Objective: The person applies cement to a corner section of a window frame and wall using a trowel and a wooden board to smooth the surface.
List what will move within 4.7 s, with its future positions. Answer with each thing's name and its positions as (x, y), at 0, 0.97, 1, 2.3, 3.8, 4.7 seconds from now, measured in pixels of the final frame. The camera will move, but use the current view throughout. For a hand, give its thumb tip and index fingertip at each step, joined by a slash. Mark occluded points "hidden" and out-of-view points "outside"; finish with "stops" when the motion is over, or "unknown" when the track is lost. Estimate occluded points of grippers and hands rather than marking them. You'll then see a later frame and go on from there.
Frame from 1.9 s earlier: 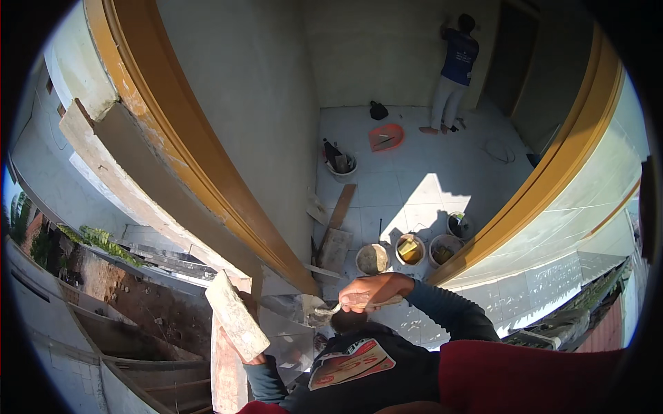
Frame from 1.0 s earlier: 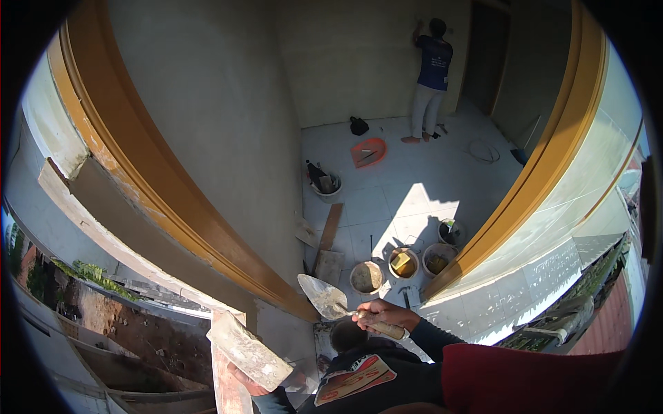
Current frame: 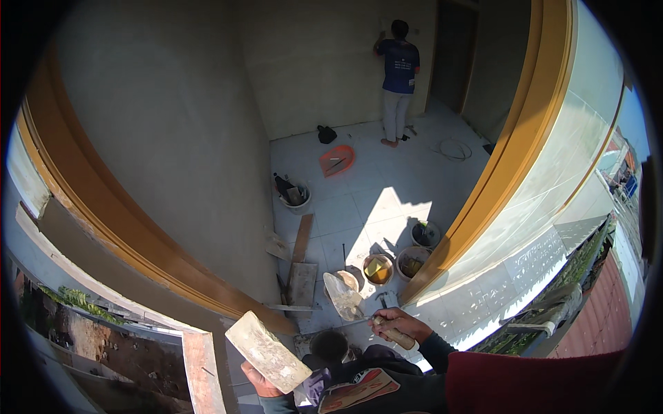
pointed metal trowel with wooden handle: (352, 307) (336, 304) (335, 303) (344, 295) (131, 268) (258, 327)
rectangular wooden plastering float: (267, 352) (271, 354) (271, 355) (275, 350) (226, 357) (217, 358)
left hand: (258, 356)/(260, 337) (259, 361)/(259, 339) (258, 363)/(258, 341) (270, 352)/(268, 341) (221, 366)/(200, 345) (210, 370)/(205, 351)
right hand: (377, 329)/(371, 325) (366, 315)/(361, 319) (365, 315)/(360, 319) (357, 322)/(361, 316) (168, 305)/(182, 283) (288, 339)/(289, 331)

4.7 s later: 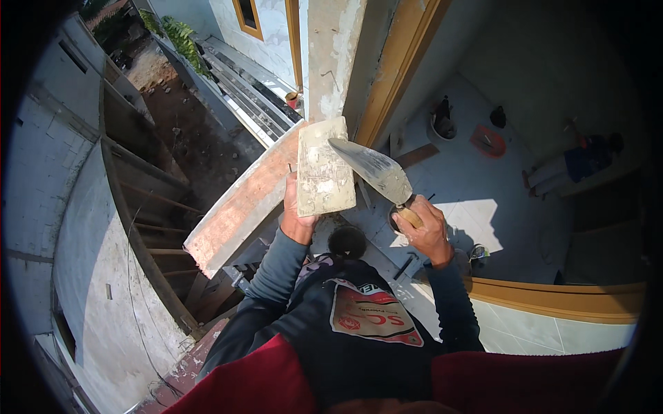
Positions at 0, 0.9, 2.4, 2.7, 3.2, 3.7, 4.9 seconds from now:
pointed metal trowel with wooden handle: (390, 183) (441, 59) (336, 193) (315, 192) (288, 218) (314, 186) (315, 176)
rectangular wooden plastering float: (324, 168) (285, 200) (191, 238) (195, 241) (198, 240) (202, 249) (205, 250)
left hand: (302, 170)/(321, 152) (257, 200)/(281, 181) (188, 250)/(185, 214) (185, 251)/(190, 218) (191, 249)/(192, 217) (196, 253)/(196, 223) (198, 256)/(198, 224)
right hand: (399, 217)/(411, 213) (424, 128)/(442, 119) (356, 207)/(341, 218) (333, 204)/(317, 214) (303, 231)/(289, 244) (323, 198)/(314, 206) (324, 188)/(313, 197)

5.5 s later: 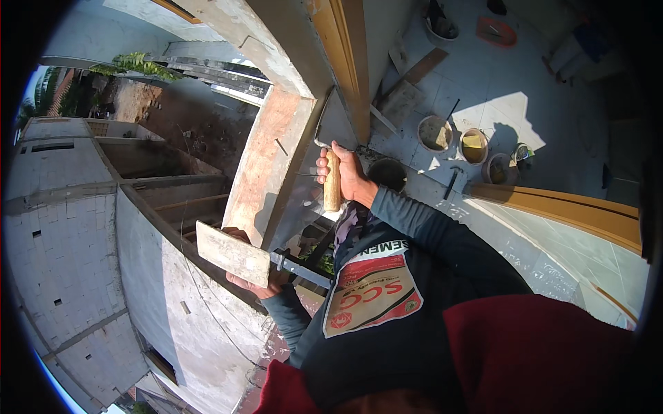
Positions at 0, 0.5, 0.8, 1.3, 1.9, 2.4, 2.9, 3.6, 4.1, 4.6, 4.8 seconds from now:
pointed metal trowel with wooden handle: (318, 132) (284, 138) (330, 135) (316, 95) (323, 121) (333, 156) (302, 128) (305, 121) (406, 77) outside outside
rectangular wooden plastering float: (233, 255) (235, 247) (236, 249) (234, 249) (242, 259) (242, 247) (246, 252) (258, 207) (293, 176) (301, 174) (302, 175)
left hand: (227, 267)/(217, 236) (225, 267)/(221, 227) (232, 263)/(219, 228) (231, 261)/(221, 224) (235, 273)/(227, 236) (231, 264)/(227, 221) (239, 262)/(231, 229) (249, 223)/(244, 188) (279, 187)/(278, 161) (286, 186)/(287, 161) (286, 188)/(288, 162)
right hand: (333, 140)/(325, 156) (316, 158)/(302, 177) (353, 150)/(345, 165) (342, 111)/(338, 123) (342, 128)/(343, 138) (347, 163)/(342, 176) (318, 133)/(308, 149) (344, 141)/(334, 164) (419, 137)/(419, 129) (433, 37)/(430, 12) (413, 67)/(421, 46)

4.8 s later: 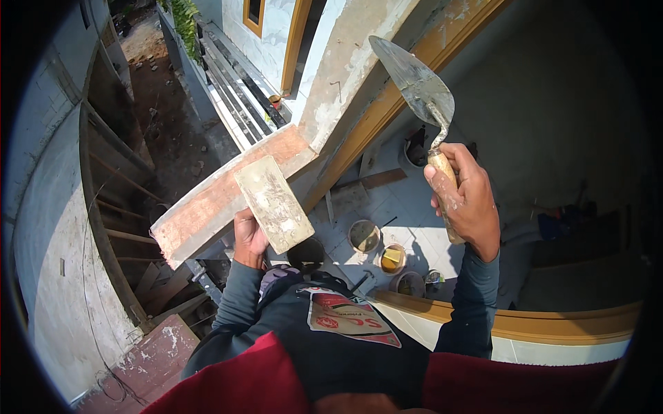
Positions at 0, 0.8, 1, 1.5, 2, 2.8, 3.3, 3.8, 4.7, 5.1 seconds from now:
pointed metal trowel with wooden handle: (432, 107) (342, 174) (338, 175) (334, 200) (355, 189) (331, 192) (344, 197) (371, 220) (395, 113) (376, 59)
rectangular wooden plastering float: (275, 204) (255, 211) (250, 212) (283, 215) (227, 188) (240, 210) (289, 211) (276, 194) (253, 219) (231, 215)
left hand: (256, 207)/(269, 187) (236, 214)/(247, 195) (231, 215)/(241, 195) (265, 218)/(283, 199) (211, 187)/(232, 161) (224, 213)/(237, 191) (267, 209)/(292, 193) (254, 195)/(273, 177) (236, 218)/(251, 200) (214, 217)/(228, 195)
right hand: (431, 166)/(436, 158) (344, 209)/(351, 202) (344, 212)/(350, 204) (338, 246)/(346, 230) (354, 231)/(362, 218) (335, 232)/(343, 223) (344, 244)/(355, 229) (382, 256)/(391, 244) (386, 169)/(376, 155) (385, 103)/(357, 103)

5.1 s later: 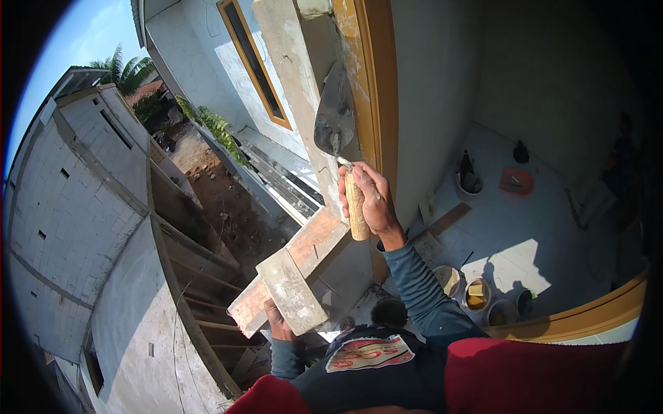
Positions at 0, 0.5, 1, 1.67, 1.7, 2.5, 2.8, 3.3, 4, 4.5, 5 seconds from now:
pointed metal trowel with wooden handle: (336, 135) (329, 159) (339, 147) (326, 205) (333, 204) (340, 209) (340, 177) (339, 176) (327, 122) (324, 92) (333, 90)
right hand: (360, 167)/(342, 176) (360, 188)/(341, 200) (367, 173)/(350, 185) (364, 223)/(350, 237) (367, 225)/(352, 238) (369, 227)/(355, 240) (370, 201)/(355, 212) (367, 202)/(351, 212) (360, 151)/(342, 168) (358, 119)/(342, 140) (371, 117)/(356, 137)

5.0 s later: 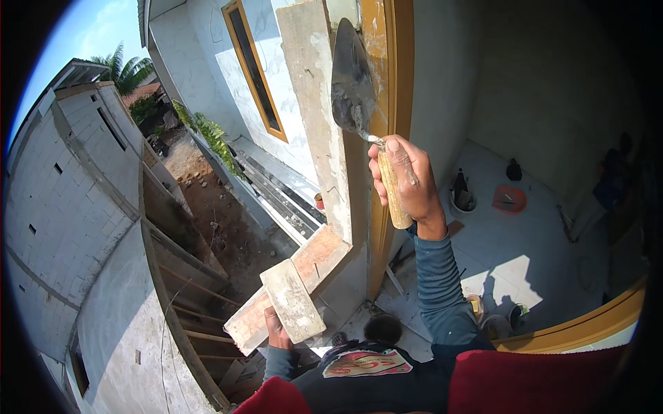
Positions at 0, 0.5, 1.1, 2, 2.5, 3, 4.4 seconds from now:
pointed metal trowel with wooden handle: (354, 109) (350, 145) (343, 227) (333, 112) (420, 64) (419, 45) (403, 17)
rectangular wooden plastering float: (292, 301) (291, 302) (288, 305) (292, 299) (298, 297) (307, 297) (300, 297)
left hand: (277, 305)/(288, 287) (274, 307)/(287, 288) (270, 309)/(285, 288) (275, 303)/(288, 285) (285, 300)/(293, 284) (292, 297)/(302, 281) (286, 300)/(296, 284)
right hand: (392, 140)/(374, 158) (378, 170)/(363, 188) (359, 249)/(346, 260) (370, 140)/(349, 165) (457, 115)/(453, 124) (483, 66)/(501, 102) (467, 20)/(484, 32)

